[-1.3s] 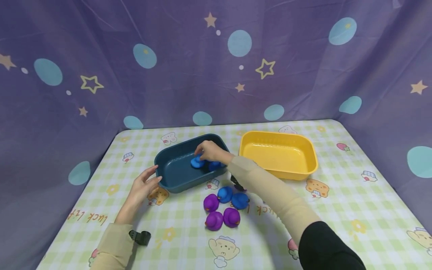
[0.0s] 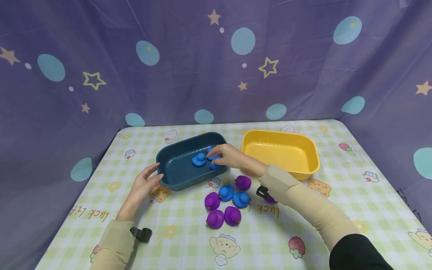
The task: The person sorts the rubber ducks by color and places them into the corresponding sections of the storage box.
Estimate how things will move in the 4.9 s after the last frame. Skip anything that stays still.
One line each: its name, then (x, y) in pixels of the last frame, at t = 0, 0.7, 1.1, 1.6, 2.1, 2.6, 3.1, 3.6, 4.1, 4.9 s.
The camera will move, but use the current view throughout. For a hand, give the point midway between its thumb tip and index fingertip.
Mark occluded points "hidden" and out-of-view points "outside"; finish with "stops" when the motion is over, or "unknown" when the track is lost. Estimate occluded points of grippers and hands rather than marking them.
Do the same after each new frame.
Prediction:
blue rubber duck: (241, 199) (241, 199) (241, 199) (241, 199) (241, 199) (241, 200) (240, 199) (240, 198) (237, 192) (228, 179)
right hand: (205, 159) (215, 173) (220, 186) (227, 196) (233, 200) (235, 201) (236, 201) (235, 198) (232, 193) (224, 180)

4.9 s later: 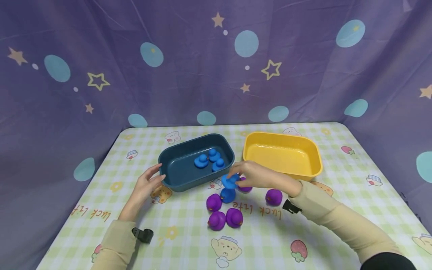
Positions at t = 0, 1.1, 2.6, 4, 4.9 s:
blue rubber duck: (230, 181) (216, 167) (206, 165) (204, 169) (205, 171)
right hand: (226, 181) (211, 166) (202, 164) (200, 169) (200, 169)

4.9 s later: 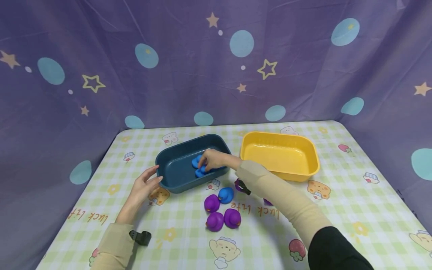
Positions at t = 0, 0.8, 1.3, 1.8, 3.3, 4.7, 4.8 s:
right hand: (197, 170) (198, 166) (201, 168) (205, 174) (213, 191) (217, 195) (217, 195)

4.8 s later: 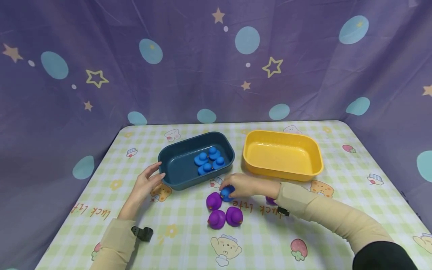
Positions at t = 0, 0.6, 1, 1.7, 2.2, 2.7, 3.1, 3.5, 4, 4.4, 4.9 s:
blue rubber duck: (227, 194) (227, 192) (224, 188) (215, 183) (208, 179) (200, 174) (194, 171) (190, 169) stops
right hand: (219, 194) (218, 191) (216, 188) (206, 182) (199, 178) (192, 173) (186, 170) (182, 167) (181, 165) stops

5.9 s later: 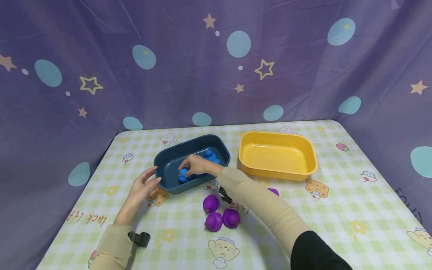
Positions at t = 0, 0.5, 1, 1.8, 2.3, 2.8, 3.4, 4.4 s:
left hand: (154, 171) (153, 171) (153, 171) (154, 170) (153, 168) (155, 167) (174, 176) (199, 203)
right hand: (177, 174) (177, 173) (178, 173) (186, 169) (197, 166) (218, 158) (254, 151) (299, 152)

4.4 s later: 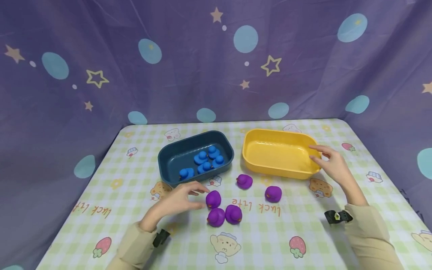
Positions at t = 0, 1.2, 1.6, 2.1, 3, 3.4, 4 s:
purple rubber duck: (216, 218) (216, 218) (216, 217) (217, 217) (214, 217) (214, 215) (219, 205)
left hand: (203, 198) (208, 214) (210, 216) (212, 217) (209, 215) (208, 212) (213, 202)
right hand: (304, 150) (312, 155) stops

